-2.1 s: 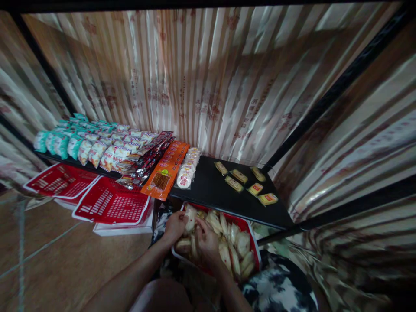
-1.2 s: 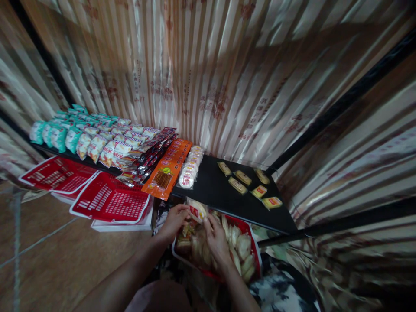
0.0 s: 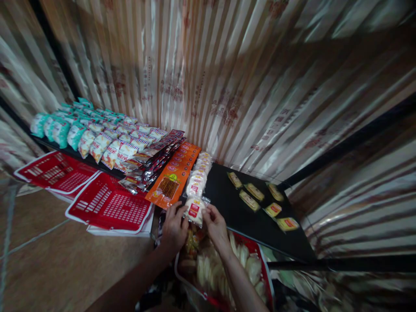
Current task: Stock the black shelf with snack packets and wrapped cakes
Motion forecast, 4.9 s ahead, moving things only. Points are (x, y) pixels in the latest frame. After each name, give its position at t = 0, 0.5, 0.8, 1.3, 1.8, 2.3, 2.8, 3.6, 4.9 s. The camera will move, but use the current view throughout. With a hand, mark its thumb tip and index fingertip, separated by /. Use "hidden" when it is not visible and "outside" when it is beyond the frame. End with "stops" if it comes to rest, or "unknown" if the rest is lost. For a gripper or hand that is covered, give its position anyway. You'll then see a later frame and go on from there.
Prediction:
round white wrapped cake with red label: (194, 210) (192, 199) (193, 196) (194, 193) stops
round white wrapped cake with red label: hidden hidden hidden hidden hidden (205, 266) (197, 255) (207, 237) (194, 212)
left hand: (184, 218)/(187, 206) (190, 209)/(194, 199) (190, 203)/(195, 196) (191, 202)/(196, 195) (204, 237)/(208, 235) (195, 268)/(202, 249) (193, 244)/(197, 242) (196, 231)/(196, 227) (186, 221)/(185, 207)
right hand: (203, 210)/(202, 206) (200, 197)/(198, 194) (201, 195)/(200, 192) (200, 197)/(203, 191) (220, 239)/(216, 233) (222, 270)/(214, 262) (214, 267)/(210, 256) (219, 247)/(214, 237) (201, 210)/(202, 206)

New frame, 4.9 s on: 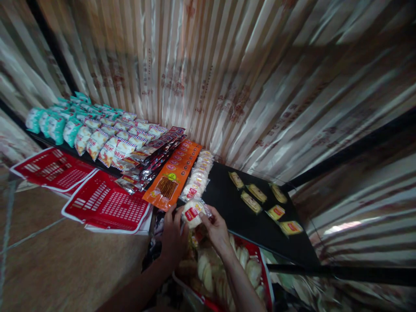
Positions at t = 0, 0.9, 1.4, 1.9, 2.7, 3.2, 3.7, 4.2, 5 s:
round white wrapped cake with red label: (193, 213) (193, 195) (195, 189) stops
round white wrapped cake with red label: hidden hidden hidden hidden hidden hidden hidden (231, 259) (242, 232)
left hand: (184, 223)/(184, 209) (190, 210)/(193, 198) (194, 203)/(196, 192) (196, 201)/(196, 190) (212, 266)/(217, 268) (212, 268)/(217, 271) (206, 268)/(211, 270) (209, 254)/(213, 243) (228, 232)/(227, 229)
right hand: (200, 213)/(201, 208) (208, 195)/(206, 190) (210, 195)/(208, 190) (212, 196)/(209, 191) (232, 268)/(227, 257) (220, 249)/(220, 244) (218, 242)/(217, 240) (241, 251)/(235, 254) (248, 236)/(243, 232)

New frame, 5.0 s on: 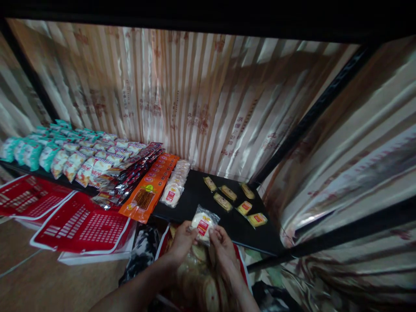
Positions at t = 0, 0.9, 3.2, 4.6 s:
round white wrapped cake with red label: (203, 225) (202, 180) (195, 170) (195, 170)
left hand: (197, 230)/(198, 228) (201, 188)/(200, 184) unknown
right hand: (210, 229)/(209, 227) (207, 180)/(206, 182) (215, 239)/(212, 234) (200, 249)/(196, 245)

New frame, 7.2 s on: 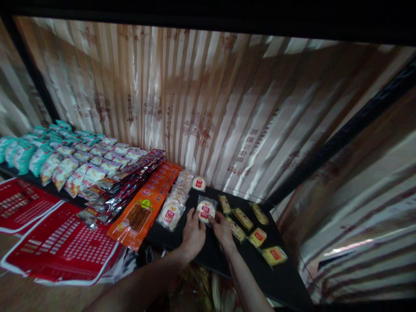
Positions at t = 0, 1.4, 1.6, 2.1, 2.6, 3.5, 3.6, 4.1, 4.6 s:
round white wrapped cake with red label: (206, 210) (200, 187) stops
left hand: (201, 224)/(199, 211) (201, 191)/(200, 190) (202, 192)/(203, 190) (213, 252)/(214, 240) outside outside (177, 305)/(178, 305) (179, 292)/(181, 295) (183, 293)/(188, 286)
right hand: (210, 215)/(208, 212) (204, 192)/(206, 190) (205, 194)/(209, 190) (213, 240)/(210, 227) outside outside outside outside/(200, 309) outside/(206, 310)

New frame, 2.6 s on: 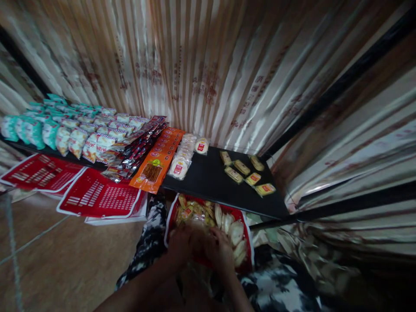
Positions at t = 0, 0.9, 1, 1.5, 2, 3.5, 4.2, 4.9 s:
round white wrapped cake with red label: hidden (200, 227) (199, 229) (204, 222) (209, 228) (210, 165) (203, 150) (203, 149)
left hand: (192, 235)/(194, 228) (194, 225)/(196, 225) (193, 220)/(194, 220) (194, 213)/(196, 215) (197, 211)/(200, 209) (208, 182)/(208, 171) (204, 166)/(205, 158) (206, 163)/(205, 154)
right hand: (214, 235)/(209, 229) (206, 238)/(203, 229) (202, 238)/(202, 226) (211, 232)/(210, 222) (219, 225)/(214, 218) (218, 168)/(216, 168) (210, 153)/(209, 153) (210, 152)/(208, 152)

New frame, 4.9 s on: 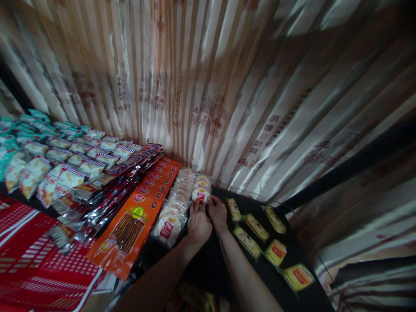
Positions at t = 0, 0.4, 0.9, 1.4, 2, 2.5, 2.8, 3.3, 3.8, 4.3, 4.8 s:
left hand: (203, 218)/(203, 201) (205, 216)/(204, 202) (206, 223)/(212, 214) (219, 310)/(234, 304) outside outside outside outside outside outside outside
right hand: (209, 198)/(207, 196) (209, 200)/(208, 196) (207, 241)/(205, 231) outside outside outside outside outside outside outside outside

